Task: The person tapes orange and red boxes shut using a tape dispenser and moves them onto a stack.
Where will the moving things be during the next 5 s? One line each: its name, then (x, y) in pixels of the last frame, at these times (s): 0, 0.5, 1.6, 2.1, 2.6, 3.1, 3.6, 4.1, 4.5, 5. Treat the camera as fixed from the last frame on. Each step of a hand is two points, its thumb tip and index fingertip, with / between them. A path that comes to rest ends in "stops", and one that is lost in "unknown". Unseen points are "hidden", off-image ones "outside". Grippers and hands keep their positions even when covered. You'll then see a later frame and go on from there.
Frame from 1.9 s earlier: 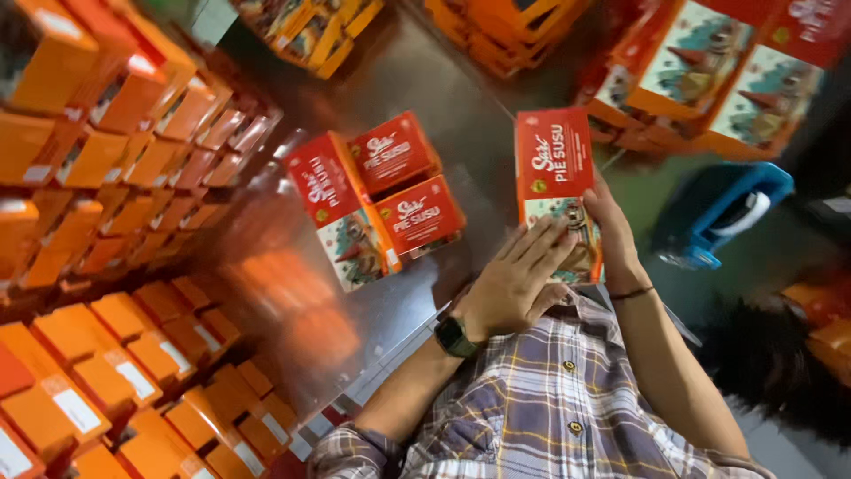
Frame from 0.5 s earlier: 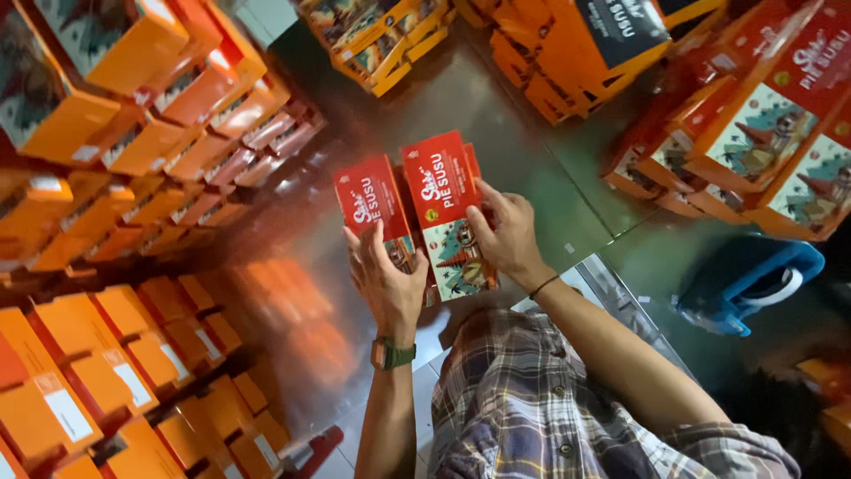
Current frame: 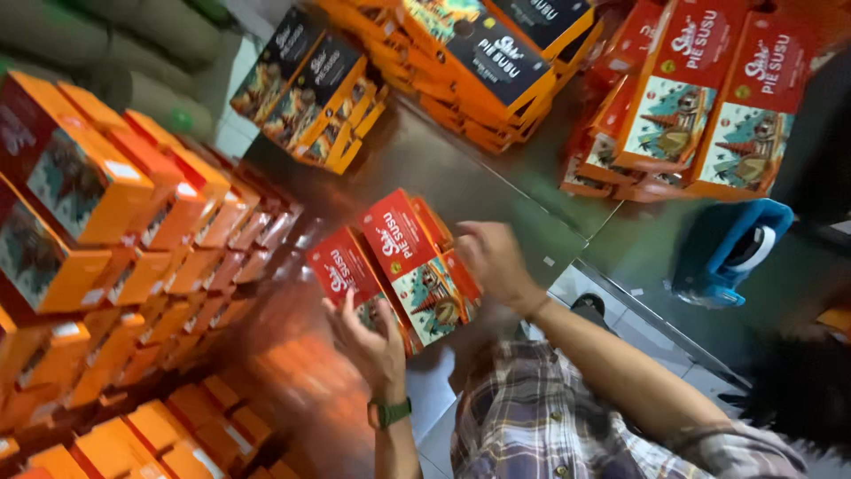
red and orange Pie Susu box: (754, 106) (795, 85) (654, 254) (654, 246) (658, 241) (646, 240) (650, 236) (648, 237) (649, 236) (664, 240)
left hand: (385, 307)/(350, 293) (424, 285)/(420, 280) (613, 273)/(613, 257) (622, 257)/(623, 249) (633, 248)/(632, 228) (624, 260)/(631, 249) (629, 252)/(624, 244) (613, 256)/(627, 249) (619, 255)/(617, 250) (626, 256)/(620, 248)
right hand: (466, 246)/(460, 234) (668, 165)/(773, 120) (726, 289)/(734, 281) (740, 279)/(734, 281) (750, 243)/(742, 261) (727, 264)/(723, 268) (700, 293)/(703, 297) (641, 289)/(636, 272) (624, 256)/(633, 277) (633, 248)/(627, 263)

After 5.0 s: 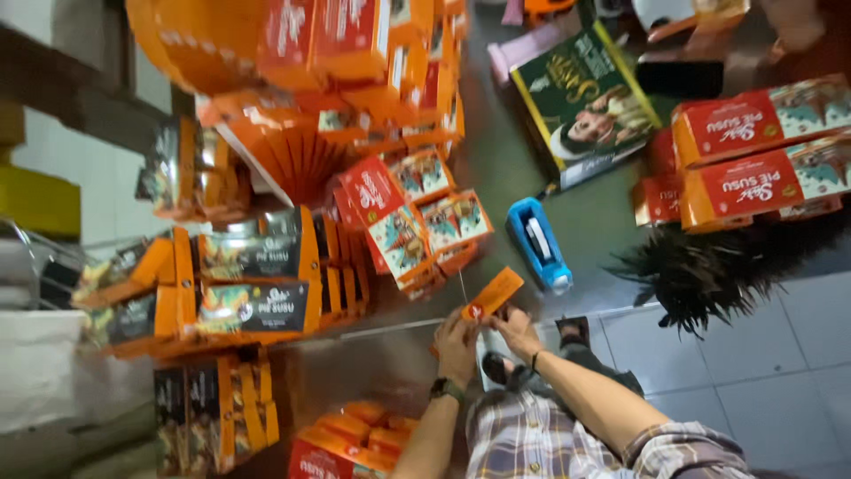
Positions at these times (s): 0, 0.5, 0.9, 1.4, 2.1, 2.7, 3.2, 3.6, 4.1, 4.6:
red and orange Pie Susu box: (481, 306) (490, 322) (498, 310) (483, 305) (490, 309) (476, 306) (489, 311) (497, 305) (492, 299) (494, 299)
left hand: (483, 327)/(476, 325) (466, 347)/(447, 326) (507, 329)/(502, 309) (496, 318)/(484, 304) (505, 322)/(492, 310) (481, 315)/(462, 306) (484, 346)/(428, 321) (508, 330)/(501, 323) (504, 318)/(497, 311) (494, 330)/(496, 317)
right hand: (483, 317)/(495, 326) (519, 302)/(514, 268) (557, 266)/(558, 254) (556, 286)/(562, 289) (518, 318)/(525, 269) (501, 301)/(512, 300) (500, 332)/(494, 318) (553, 257)/(557, 264) (554, 292)/(560, 295) (536, 313)/(531, 299)

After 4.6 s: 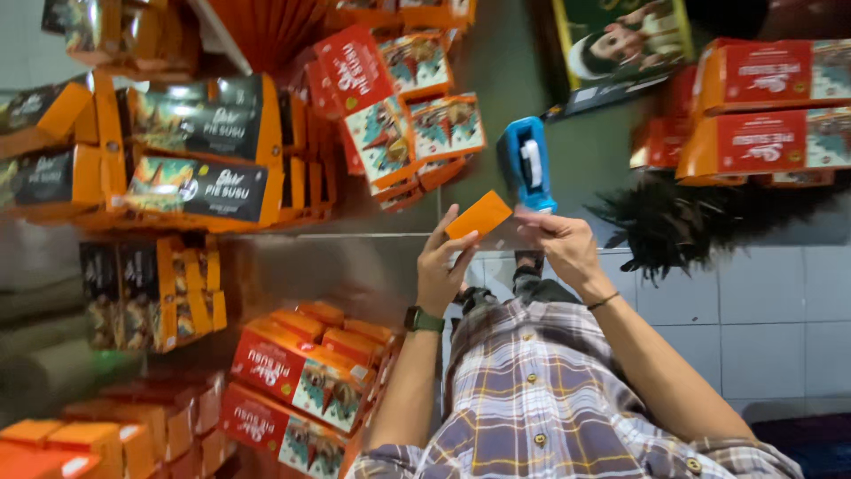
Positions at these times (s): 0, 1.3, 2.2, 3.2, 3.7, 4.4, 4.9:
red and orange Pie Susu box: (477, 218) (371, 316) (253, 397) (258, 392) stops
red and orange Pie Susu box: (367, 104) (367, 104) (367, 104) (438, 222) (462, 230) stops
left hand: (472, 251)/(478, 237) (326, 425)/(328, 403) (224, 459)/(239, 464) (397, 262)/(418, 231) (475, 251)/(467, 240) (464, 249)/(471, 236) (463, 244)/(456, 249)
right hand: (519, 239)/(516, 225) (397, 271)/(387, 277) (281, 359)/(272, 340) (499, 260)/(464, 257) (543, 199)/(548, 201) (507, 260)/(500, 251) (467, 243)/(476, 252)

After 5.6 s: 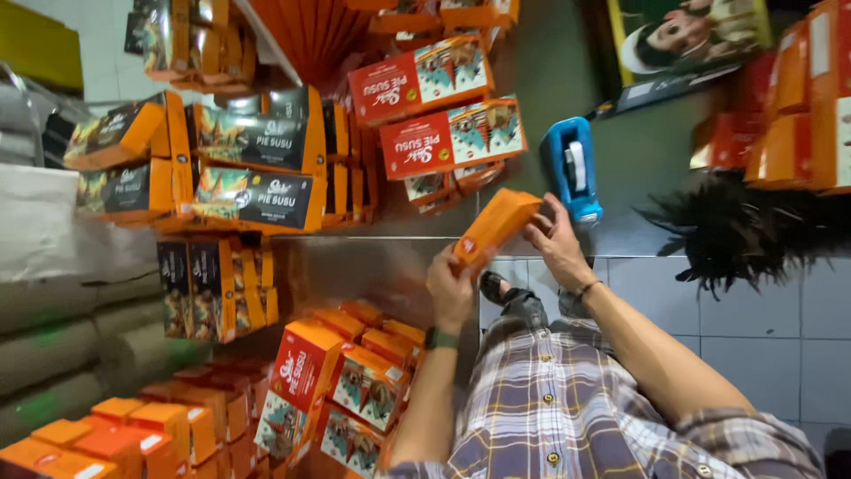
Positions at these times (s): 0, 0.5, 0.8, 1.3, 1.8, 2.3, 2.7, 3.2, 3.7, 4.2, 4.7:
red and orange Pie Susu box: (493, 230) (514, 232) (512, 234) (510, 234) (517, 237) (503, 228) (495, 226) (519, 248) (515, 230) stops
left hand: (476, 270)/(459, 270) (524, 255)/(521, 237) (522, 254)/(519, 244) (524, 253)/(518, 242) (532, 259)/(527, 247) (491, 244)/(475, 234) (426, 266)/(444, 253) (524, 264)/(524, 246) (523, 254)/(517, 249) (520, 256)/(518, 249) (512, 265)/(515, 261)
right hand: (526, 225)/(547, 198) (592, 197)/(583, 188) (574, 202)/(579, 203) (596, 235)/(598, 233) (534, 236)/(553, 215) (542, 232)/(557, 221) (551, 220)/(568, 188) (533, 269)/(530, 260) (573, 210)/(579, 211) (593, 227)/(604, 228) (553, 270)/(553, 228)

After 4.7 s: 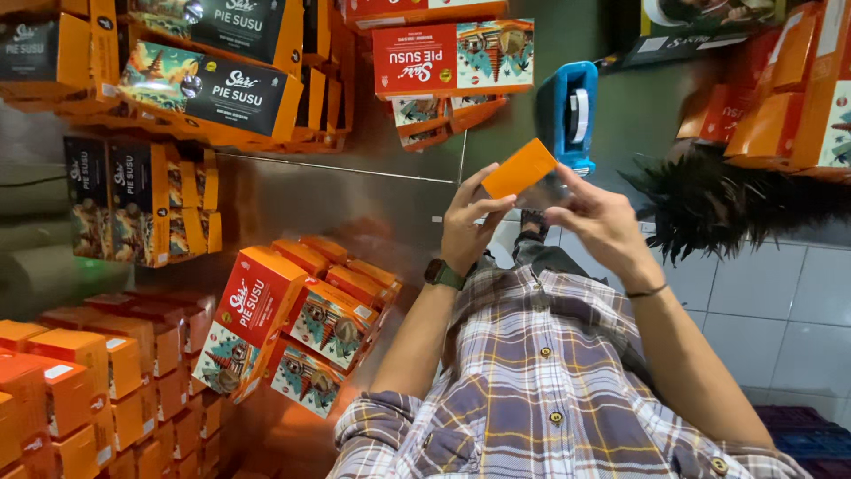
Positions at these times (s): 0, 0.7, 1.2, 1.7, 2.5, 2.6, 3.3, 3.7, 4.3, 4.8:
red and orange Pie Susu box: (519, 170) (525, 176) (545, 180) (321, 307) (317, 345) stops
red and orange Pie Susu box: (453, 57) (453, 57) (453, 57) (453, 57) (453, 57) (453, 57) (502, 57) (530, 167) (523, 157) (512, 154)
blue tape dispenser: (572, 116) (572, 116) (572, 116) (572, 116) (572, 116) (572, 116) (572, 116) (572, 116) (597, 91) (593, 81)
left hand: (510, 207)/(517, 202) (514, 213)/(518, 211) (511, 230)/(524, 224) (246, 411)/(227, 376) (286, 439)/(291, 429) (276, 456)/(273, 451) (469, 262)/(472, 255) (464, 193)/(484, 178) (518, 175)/(525, 163) (501, 180)/(519, 165)
right hand: (550, 218)/(556, 173) (511, 186)/(525, 203) (515, 194)/(509, 195) (401, 273)/(389, 247) (384, 229)/(371, 191) (410, 144)/(411, 87) (485, 124)/(489, 51) (539, 205)/(511, 178) (574, 152)/(611, 131) (611, 128)/(615, 131)

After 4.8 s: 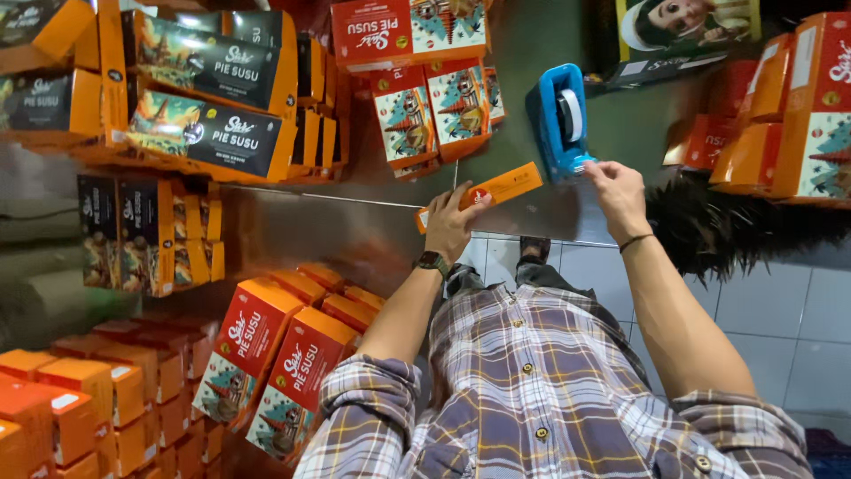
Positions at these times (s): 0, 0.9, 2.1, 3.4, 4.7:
red and orange Pie Susu box: (480, 197) (491, 195) (468, 197) (487, 171) (478, 234)
left hand: (478, 216)/(495, 202) (487, 215)/(488, 210) (475, 215)/(474, 218) (472, 215)/(470, 217) (490, 228)/(486, 215)
right hand: (582, 166)/(586, 169) (573, 134)/(576, 147) (492, 235)/(490, 215) (485, 200)/(491, 204) (571, 160)/(574, 162)

